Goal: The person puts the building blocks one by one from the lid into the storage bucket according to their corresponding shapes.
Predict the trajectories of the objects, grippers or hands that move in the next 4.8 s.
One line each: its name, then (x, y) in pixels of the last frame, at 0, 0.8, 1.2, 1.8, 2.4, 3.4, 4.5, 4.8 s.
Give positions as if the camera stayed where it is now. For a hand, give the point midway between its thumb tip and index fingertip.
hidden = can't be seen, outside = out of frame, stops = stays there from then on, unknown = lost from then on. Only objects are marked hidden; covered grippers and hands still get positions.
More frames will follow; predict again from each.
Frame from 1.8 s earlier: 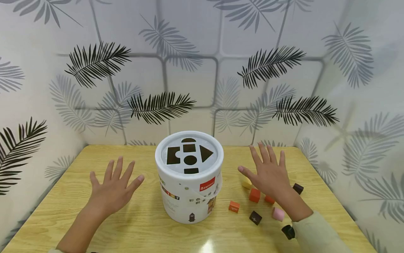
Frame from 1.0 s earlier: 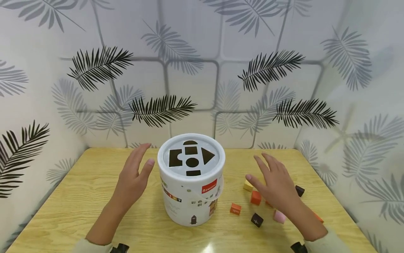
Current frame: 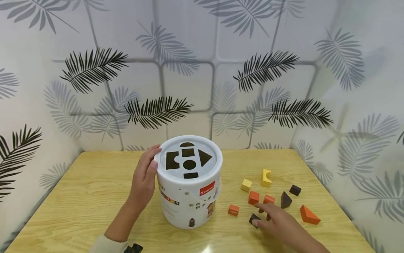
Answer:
dark brown rectangular block: (254, 220) (255, 220) (255, 212) (250, 192) (232, 171) (195, 168) hidden hidden
right hand: (250, 207) (253, 214) (251, 206) (247, 187) (234, 169) (200, 164) (204, 165) (219, 166)

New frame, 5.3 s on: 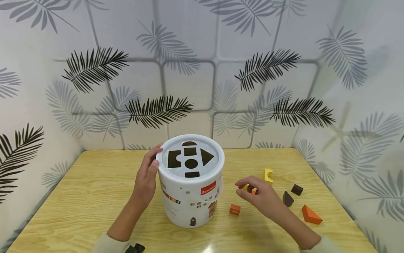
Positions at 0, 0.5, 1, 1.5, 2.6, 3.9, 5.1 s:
orange rectangular block: (235, 209) (235, 209) (235, 209) (235, 204) (212, 171) (193, 171) hidden
right hand: (234, 184) (235, 198) (233, 201) (234, 196) (216, 166) (199, 165) (249, 179)

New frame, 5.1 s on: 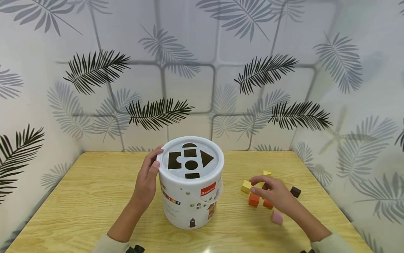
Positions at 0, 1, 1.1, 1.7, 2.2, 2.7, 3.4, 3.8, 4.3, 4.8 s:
orange cube block: (254, 200) (254, 200) (254, 200) (252, 196) (251, 176) (238, 156) (199, 145) (193, 148) (191, 151) hidden
right hand: (247, 181) (250, 191) (250, 192) (249, 188) (249, 170) (238, 152) (202, 143) (196, 144) (194, 148) (198, 149)

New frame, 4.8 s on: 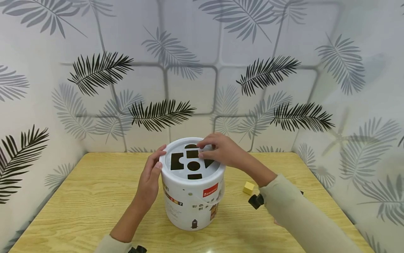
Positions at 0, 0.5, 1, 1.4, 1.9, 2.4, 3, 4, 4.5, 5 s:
yellow cube block: (249, 188) (249, 188) (249, 188) (249, 188) (249, 188) (248, 188) (247, 172) (212, 144) (194, 148) (194, 152)
right hand: (200, 150) (226, 152) (242, 169) (246, 177) (247, 182) (247, 182) (245, 166) (214, 143) (198, 145) (197, 150)

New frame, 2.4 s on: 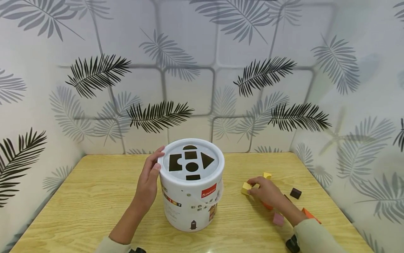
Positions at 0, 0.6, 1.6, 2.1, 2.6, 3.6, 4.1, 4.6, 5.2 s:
yellow cube block: (247, 188) (244, 172) (209, 145) (192, 149) (192, 153) hidden hidden hidden hidden
right hand: (245, 182) (243, 167) (212, 143) (196, 146) (195, 151) (233, 156) (253, 177) (260, 193) (259, 198)

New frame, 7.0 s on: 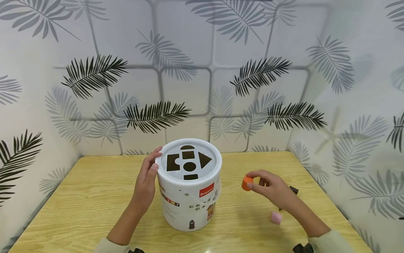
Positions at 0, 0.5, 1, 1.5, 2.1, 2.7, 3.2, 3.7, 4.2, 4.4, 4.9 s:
orange cylinder block: (247, 183) (239, 165) (214, 157) (197, 158) (190, 163) hidden hidden hidden hidden hidden hidden
right hand: (245, 176) (238, 160) (215, 154) (199, 153) (193, 159) (197, 156) (225, 157) (253, 166) (272, 182) (276, 186) (276, 192)

